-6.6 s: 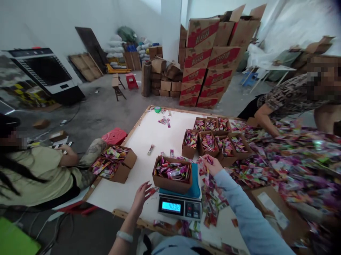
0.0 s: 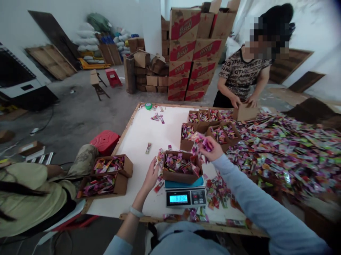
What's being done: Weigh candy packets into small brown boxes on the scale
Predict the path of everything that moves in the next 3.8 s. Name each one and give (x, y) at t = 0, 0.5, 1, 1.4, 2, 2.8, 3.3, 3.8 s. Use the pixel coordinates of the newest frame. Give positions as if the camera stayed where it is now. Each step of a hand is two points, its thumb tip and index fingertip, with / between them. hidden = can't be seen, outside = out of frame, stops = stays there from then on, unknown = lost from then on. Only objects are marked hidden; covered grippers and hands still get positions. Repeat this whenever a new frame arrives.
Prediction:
few pink candy packets: hidden hidden hidden (187, 162) (241, 131) (251, 135) hidden hidden
left hand: (158, 164)/(156, 157) (157, 167)/(155, 160) (164, 163)/(160, 154) (166, 165)/(163, 155) (163, 163)/(160, 154) (161, 162)/(157, 155) stops
right hand: (199, 148)/(199, 142) (226, 150)/(236, 140) (183, 170)/(180, 159) (188, 160)/(186, 160) (243, 133)/(244, 132) (254, 136)/(254, 136) (204, 165)/(198, 148) (194, 156)/(190, 152)

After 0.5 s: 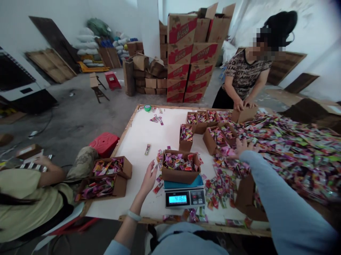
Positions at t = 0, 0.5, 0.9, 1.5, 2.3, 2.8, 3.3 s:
few pink candy packets: hidden hidden (185, 162) (237, 131) (247, 134) hidden hidden
left hand: (156, 167)/(154, 161) (163, 163)/(159, 155) (165, 165)/(162, 155) (161, 163)/(159, 155) (160, 162)/(156, 155) stops
right hand: (224, 150)/(233, 140) (182, 170)/(179, 159) (186, 160)/(185, 160) (239, 132)/(240, 131) (250, 136)/(250, 135) (202, 164)/(196, 147) (192, 155)/(189, 152)

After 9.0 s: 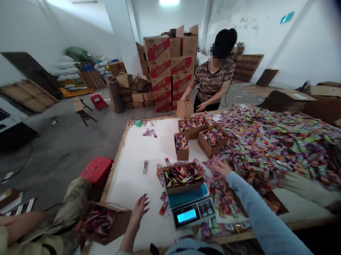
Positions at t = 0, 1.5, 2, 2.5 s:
left hand: (146, 194)/(147, 196) (152, 210)/(151, 209) (155, 199)/(154, 198) (135, 231)/(136, 228)
right hand: (210, 165)/(210, 161) (217, 188)/(217, 185) (197, 163)/(195, 156) (207, 165)/(207, 165)

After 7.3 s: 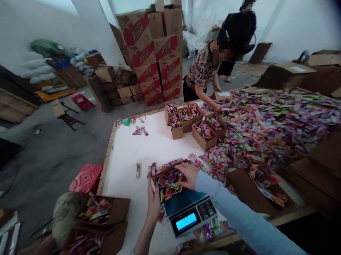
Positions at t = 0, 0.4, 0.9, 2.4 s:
handful of candy packets: hidden (167, 174) (195, 151) hidden
left hand: (156, 185)/(149, 178) (157, 184)/(150, 177) (153, 189)/(146, 181) (146, 195)/(144, 191)
right hand: (179, 185)/(174, 169) (177, 180)/(171, 176) (199, 157)/(194, 148) (177, 179)/(169, 164)

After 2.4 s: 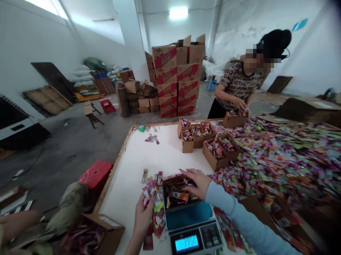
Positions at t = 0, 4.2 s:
left hand: (156, 194)/(154, 191) (242, 201)/(241, 201)

